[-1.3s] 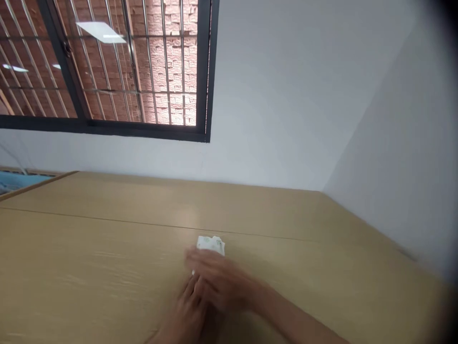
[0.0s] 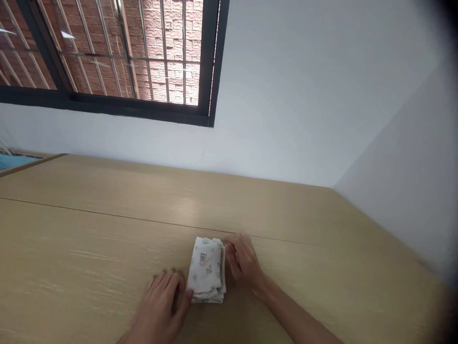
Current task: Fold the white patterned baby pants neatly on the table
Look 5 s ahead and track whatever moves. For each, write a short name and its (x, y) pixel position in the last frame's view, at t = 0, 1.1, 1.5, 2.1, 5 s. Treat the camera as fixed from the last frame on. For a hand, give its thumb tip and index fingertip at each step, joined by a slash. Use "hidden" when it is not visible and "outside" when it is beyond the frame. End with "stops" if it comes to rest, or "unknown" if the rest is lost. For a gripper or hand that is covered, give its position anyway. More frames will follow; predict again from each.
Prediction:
right hand: (230, 247)/(223, 243) (222, 252)/(214, 245) (224, 250)/(215, 244) (222, 249)/(213, 244) (222, 251)/(215, 249)

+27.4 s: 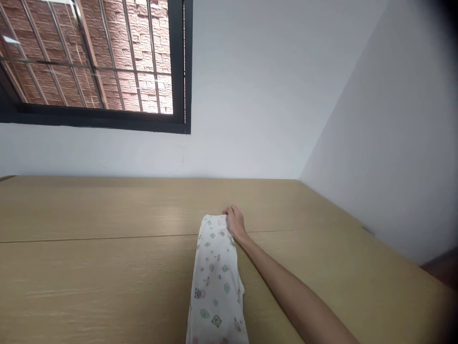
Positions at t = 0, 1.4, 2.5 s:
white patterned baby pants: (216, 285) outside (210, 328)

